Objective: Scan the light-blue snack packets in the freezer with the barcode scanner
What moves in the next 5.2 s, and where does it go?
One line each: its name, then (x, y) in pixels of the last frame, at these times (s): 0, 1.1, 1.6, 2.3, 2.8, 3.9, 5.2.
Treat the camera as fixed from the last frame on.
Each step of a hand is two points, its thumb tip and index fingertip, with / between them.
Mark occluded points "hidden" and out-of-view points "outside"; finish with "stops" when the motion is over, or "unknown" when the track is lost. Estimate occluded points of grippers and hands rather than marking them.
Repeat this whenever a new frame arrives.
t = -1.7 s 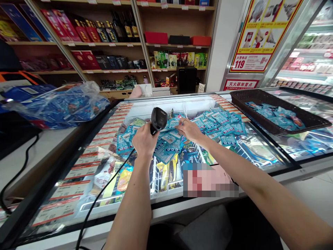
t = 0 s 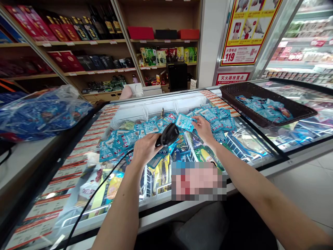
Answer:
black barcode scanner: (169, 135) (149, 127) (148, 126) (149, 126) (158, 128) (171, 135) (173, 136)
light-blue snack packet: hidden hidden (167, 121) (166, 121) (180, 122) (187, 122) (188, 122)
left hand: (162, 144)/(161, 136) (148, 137)/(143, 131) (147, 136)/(141, 131) (147, 137)/(142, 131) (154, 139)/(151, 132) (164, 143)/(164, 136) (166, 145)/(166, 138)
right hand: (194, 122)/(191, 118) (186, 135)/(185, 131) (181, 132)/(177, 128) (171, 137)/(163, 124) (184, 120)/(185, 118) (196, 120)/(193, 117) (196, 119)/(194, 117)

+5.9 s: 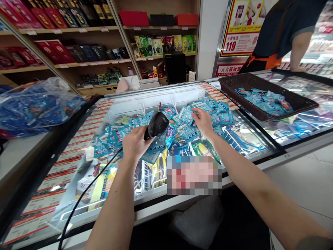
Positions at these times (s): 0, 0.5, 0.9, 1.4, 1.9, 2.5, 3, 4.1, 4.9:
black barcode scanner: (157, 125) (144, 122) (139, 120) (139, 120) (142, 121) (158, 126) (168, 130) (166, 137) (167, 138)
light-blue snack packet: (186, 115) (181, 117) (178, 118) (178, 118) hidden hidden hidden hidden hidden
light-blue snack packet: hidden hidden hidden (163, 128) (168, 125) (185, 116) (183, 116) (181, 120) (184, 125)
left hand: (153, 136)/(149, 128) (143, 132)/(136, 127) (139, 132)/(131, 128) (139, 131)/(132, 127) (142, 132)/(135, 126) (152, 137)/(150, 128) (160, 139)/(159, 132) (160, 149)/(158, 139) (161, 151)/(158, 142)
right hand: (193, 114)/(191, 110) (179, 134)/(177, 128) (180, 128)/(176, 124) (166, 139)/(163, 139) (166, 142)/(163, 127) (190, 117)/(190, 112) (190, 117)/(189, 112) (190, 119)/(187, 114) (192, 125)/(190, 119)

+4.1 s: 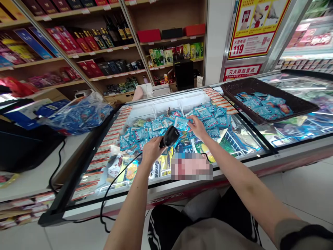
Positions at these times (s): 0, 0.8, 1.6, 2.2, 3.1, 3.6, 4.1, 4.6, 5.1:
black barcode scanner: (170, 137) (170, 137) (171, 138) (174, 133) (171, 133) (160, 134) (148, 140) (151, 139) (168, 132)
light-blue snack packet: (182, 124) (184, 127) (186, 125) (186, 124) (193, 122) (194, 124) hidden hidden hidden
light-blue snack packet: hidden hidden hidden hidden hidden hidden (171, 132) (172, 130) (184, 124)
left hand: (165, 146)/(164, 138) (166, 147)/(164, 140) (167, 146)/(165, 140) (172, 142)/(168, 137) (168, 142)/(165, 136) (157, 143)/(154, 138) (146, 150)/(142, 144) (149, 149)/(146, 143) (166, 141)/(162, 137)
right hand: (188, 123)/(187, 119) (190, 127)/(188, 122) (193, 126)/(193, 121) (192, 124)/(192, 120) (199, 122)/(199, 117) (197, 124)/(199, 120) (166, 136)/(173, 133) (171, 137)/(175, 125) (186, 129)/(187, 122)

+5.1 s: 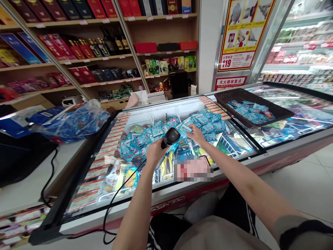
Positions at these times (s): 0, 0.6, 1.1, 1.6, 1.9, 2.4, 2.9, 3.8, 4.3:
black barcode scanner: (171, 137) (177, 135) (179, 135) (168, 134) (158, 134) (152, 137) (156, 137) (177, 137) (180, 137)
light-blue snack packet: hidden hidden hidden hidden hidden hidden (171, 144) (191, 136) (192, 135)
left hand: (170, 145)/(166, 142) (176, 143)/(172, 140) (177, 143)/(173, 140) (168, 142)/(163, 138) (160, 141)/(154, 140) (152, 144)/(148, 143) (157, 144)/(152, 143) (176, 146)/(171, 143) (179, 144)/(174, 141)
right hand: (187, 134)/(188, 127) (188, 134)/(190, 128) (188, 134)/(190, 128) (197, 126)/(196, 123) (196, 124)/(196, 122) (154, 161)/(161, 152) (173, 149)/(173, 139) (193, 130)/(190, 128) (193, 130)/(190, 128)

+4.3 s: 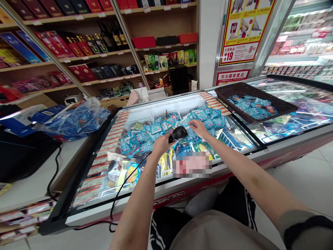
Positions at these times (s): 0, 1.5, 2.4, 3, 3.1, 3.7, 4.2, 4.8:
light-blue snack packet: (190, 132) (190, 129) (191, 127) (190, 130) (191, 127) (191, 127) (192, 126) (192, 124)
right hand: (191, 127)/(188, 124) (191, 122)/(187, 122) (194, 120)/(189, 121) (188, 136)/(193, 125) (191, 135)/(195, 121) (197, 129)/(191, 119) (197, 129)/(191, 119) (196, 128)/(193, 122)

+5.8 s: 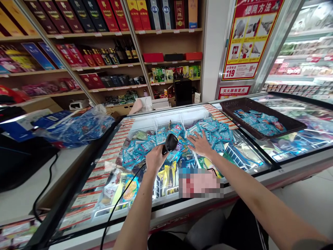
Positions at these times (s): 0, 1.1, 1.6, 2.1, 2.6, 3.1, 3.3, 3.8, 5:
black barcode scanner: (170, 144) (160, 138) (161, 139) (162, 139) (162, 139) (170, 141) (176, 140) (179, 139) (166, 139)
light-blue snack packet: hidden (174, 133) (174, 133) (174, 134) (175, 135) (190, 130) (191, 130) (191, 131) (194, 133)
left hand: (168, 151)/(165, 146) (161, 146)/(156, 144) (161, 146)/(156, 145) (162, 147)/(157, 144) (162, 147)/(157, 144) (168, 149)/(165, 144) (174, 148)/(171, 145) (178, 146)/(174, 144) (166, 146)/(161, 143)
right hand: (189, 146)/(187, 138) (189, 141)/(190, 142) (176, 138)/(174, 133) (173, 139)/(173, 138) (174, 143)/(177, 135) (193, 130)/(193, 128) (197, 131)/(198, 128) (197, 132)/(197, 129) (198, 134)/(197, 131)

